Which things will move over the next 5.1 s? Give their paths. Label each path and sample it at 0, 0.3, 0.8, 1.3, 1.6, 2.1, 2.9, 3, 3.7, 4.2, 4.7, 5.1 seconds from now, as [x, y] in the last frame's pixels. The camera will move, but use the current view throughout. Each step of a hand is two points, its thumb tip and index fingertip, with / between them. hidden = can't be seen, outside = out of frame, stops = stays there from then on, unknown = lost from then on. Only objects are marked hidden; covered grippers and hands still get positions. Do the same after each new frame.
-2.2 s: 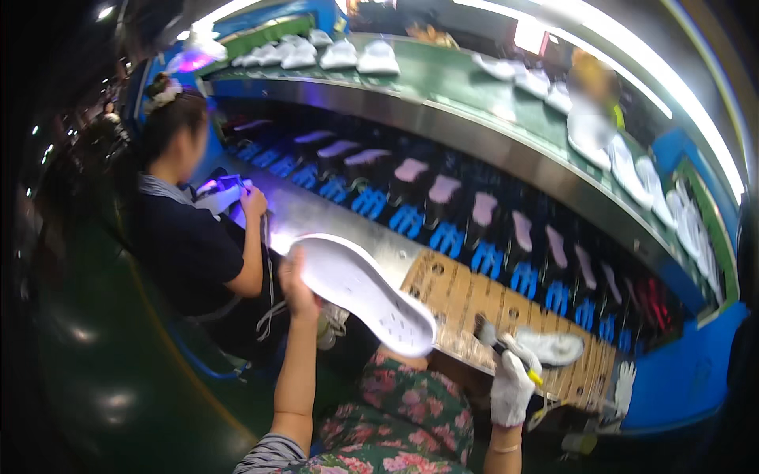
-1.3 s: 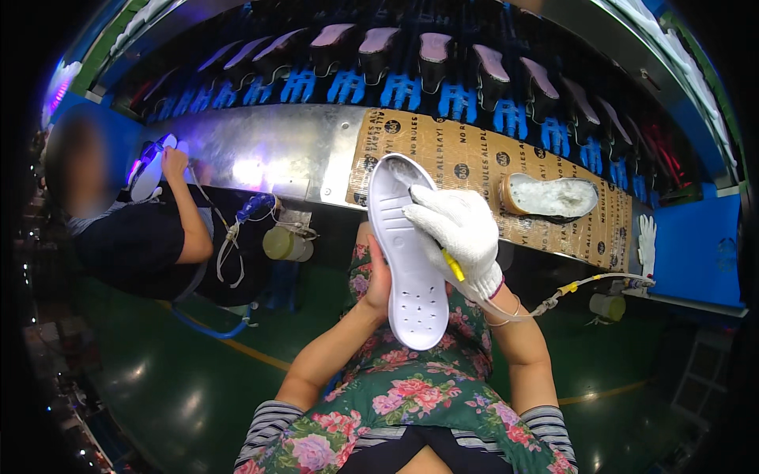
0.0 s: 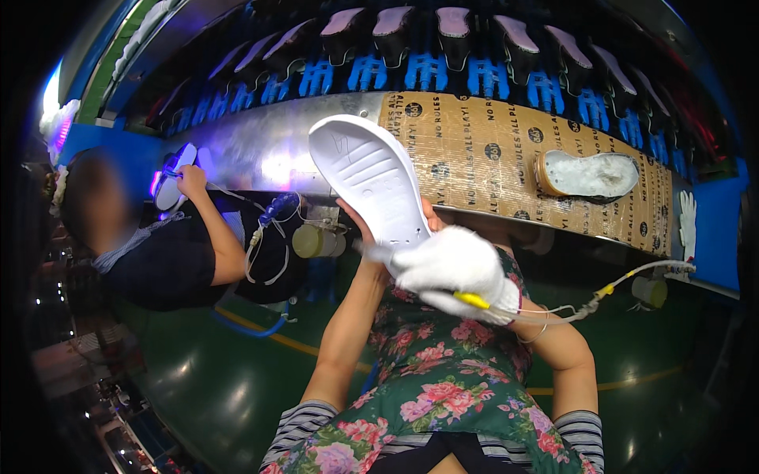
glue brush with yellow handle and tube: [433, 280] [428, 294] [433, 275] [426, 291] [430, 275] [488, 219] [474, 213] [474, 221] [442, 232] [424, 281] [434, 269] [440, 287]
white shoe sole: [377, 196] [362, 190] [378, 162] [441, 178] [453, 189] [359, 187] [442, 226] [450, 230] [397, 201] [374, 177] [392, 153] [427, 155]
left hand: [329, 204]/[420, 192] [312, 191]/[394, 168] [313, 160]/[413, 145] [385, 155]/[444, 166] [430, 160]/[453, 174] [337, 184]/[365, 158] [386, 235]/[457, 210] [399, 242]/[455, 213] [351, 223]/[408, 184] [334, 201]/[409, 161] [326, 181]/[418, 147] [328, 174]/[448, 182]
right hand: [418, 279]/[407, 272] [414, 294]/[402, 293] [417, 284]/[406, 275] [416, 297]/[402, 290] [424, 281]/[408, 276] [474, 218]/[472, 205] [462, 218]/[447, 199] [459, 224]/[441, 201] [425, 245]/[414, 231] [412, 284]/[398, 272] [422, 280]/[406, 275] [426, 293]/[412, 288]

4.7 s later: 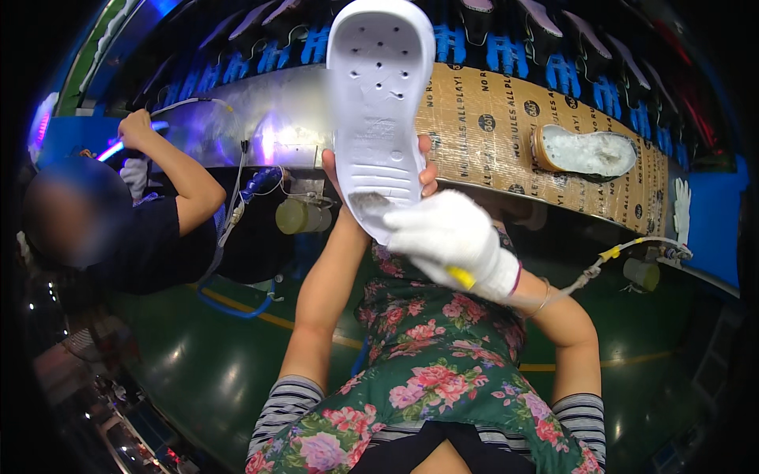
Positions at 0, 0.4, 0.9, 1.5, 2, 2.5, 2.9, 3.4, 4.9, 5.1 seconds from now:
glue brush with yellow handle and tube: [425, 244] [432, 263] [434, 284] [479, 197] [573, 213] [545, 207] [553, 213] [561, 201] [530, 184] [494, 202]
white shoe sole: [378, 121] [418, 121] [468, 127] [441, 153] [433, 146] hidden hidden hidden hidden hidden
white shoe sole: hidden hidden hidden hidden hidden hidden hidden hidden [432, 148] [434, 189]
left hand: [308, 152]/[407, 114] [309, 144]/[440, 151] [348, 124]/[458, 125] [383, 148]/[446, 143] [348, 176]/[455, 133] unknown
right hand: [412, 256]/[395, 251] [417, 270]/[402, 265] [423, 284]/[407, 276] [461, 208]/[456, 195] [559, 227]/[566, 212] [536, 204]/[539, 192] [548, 208]/[550, 195] [553, 195]/[554, 181] [522, 188]/[521, 165] [472, 206]/[469, 186]

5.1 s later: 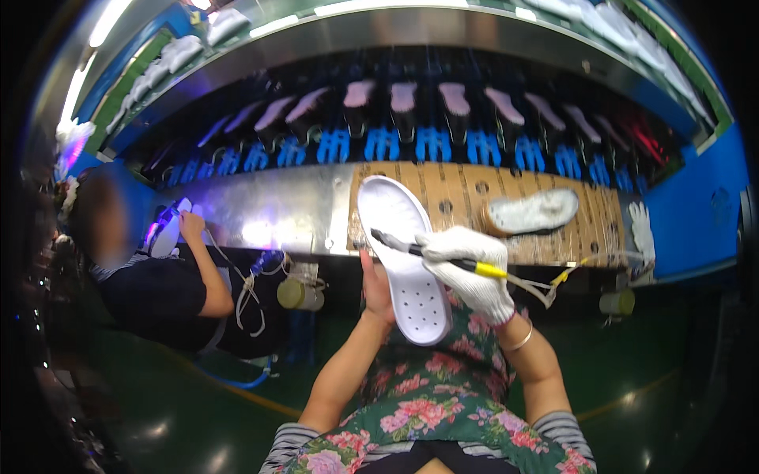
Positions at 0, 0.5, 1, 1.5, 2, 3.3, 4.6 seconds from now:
glue brush with yellow handle and tube: [445, 257] [423, 276] [415, 284] [415, 293] [409, 309] [403, 320] [428, 260]
white shoe sole: [404, 261] [418, 275] [392, 274] [380, 261] [348, 237] [405, 232] [394, 265]
left hand: [359, 253]/[412, 237] [378, 267]/[417, 248] [354, 272]/[404, 252] [336, 264]/[391, 237] [307, 254]/[379, 228] [374, 212]/[420, 223] [365, 285]/[402, 263]
right hand: [429, 263]/[425, 248] [409, 272]/[399, 260] [410, 295]/[396, 281] [404, 301]/[389, 289] [396, 318]/[386, 307] [400, 329]/[386, 323] [414, 268]/[410, 257]

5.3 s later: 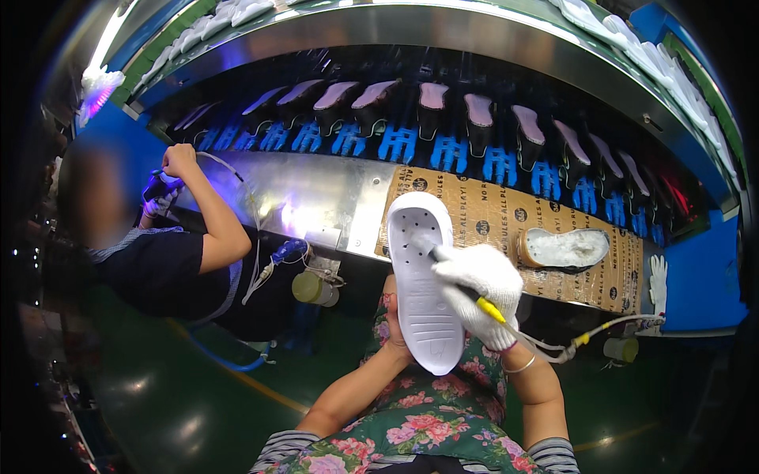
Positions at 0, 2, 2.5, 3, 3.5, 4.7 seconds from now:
glue brush with yellow handle and tube: [465, 284] [429, 328] [426, 356] [443, 318] [456, 302] [518, 297]
white shoe sole: [425, 284] [436, 211] [466, 231] [443, 210] [431, 227] outside
left hand: [388, 294]/[432, 275] [348, 219]/[447, 233] [374, 221]/[456, 231] [358, 212]/[449, 218] [376, 224]/[442, 223] [584, 26]/outside
right hand: [444, 288]/[436, 273] [416, 331]/[407, 326] [412, 359]/[402, 350] [426, 325]/[420, 313] [436, 310]/[435, 300] [510, 297]/[510, 287]

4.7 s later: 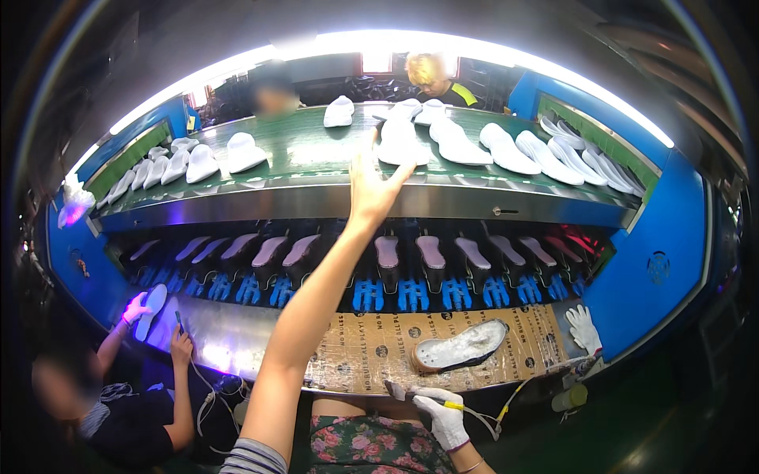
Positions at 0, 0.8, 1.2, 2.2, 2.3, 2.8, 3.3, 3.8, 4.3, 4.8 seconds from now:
glue brush with yellow handle and tube: [425, 398] [423, 389] [424, 382] [432, 375] [438, 372] [364, 389] [350, 387] [343, 393] [331, 429] [338, 413]
white shoe sole: [245, 153] [245, 153] [245, 153] [305, 361] [326, 356] [338, 383] [342, 404] [338, 407] [319, 402] [301, 393]
left hand: [413, 164]/[368, 132] [440, 161]/[395, 115] [324, 145]/[294, 106] [302, 347]/[302, 331] [323, 344]/[320, 330] [328, 395]/[350, 389] [306, 397]/[351, 381] [303, 403]/[341, 384] [288, 400]/[330, 385] [265, 393]/[323, 380]
right hand: [416, 400]/[415, 392] [415, 389]/[416, 381] [415, 384]/[416, 375] [427, 373]/[427, 362] [432, 370]/[433, 360] [351, 397]/[346, 382] [339, 389]/[331, 378] [336, 398]/[325, 386] [327, 434]/[311, 424] [332, 421]/[321, 411]

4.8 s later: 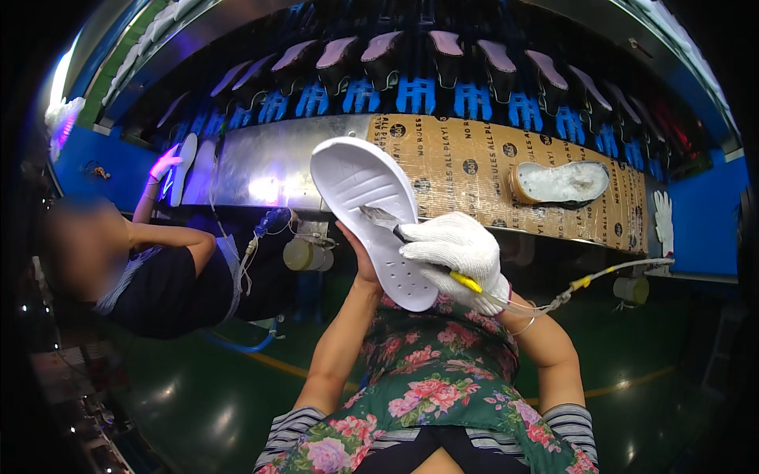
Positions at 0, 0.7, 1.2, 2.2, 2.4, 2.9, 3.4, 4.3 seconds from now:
glue brush with yellow handle and tube: [429, 255] [421, 277] [417, 311] [439, 264] [470, 224] [448, 234] [448, 235] [416, 260]
white shoe sole: [374, 222] [352, 197] [363, 183] [420, 174] [370, 153] [404, 239] [425, 241] [391, 207]
left hand: [325, 225]/[402, 202] [303, 208]/[382, 180] [303, 181]/[392, 160] [388, 144]/[430, 148] [367, 147]/[394, 134] [367, 252]/[422, 238] [385, 261]/[428, 220] [350, 232]/[411, 192]
right hand: [419, 266]/[409, 252] [408, 284]/[394, 277] [401, 317]/[391, 312] [425, 269]/[422, 262] [460, 228]/[459, 215] [433, 242]/[433, 226] [438, 237]/[420, 214] [409, 270]/[396, 259]

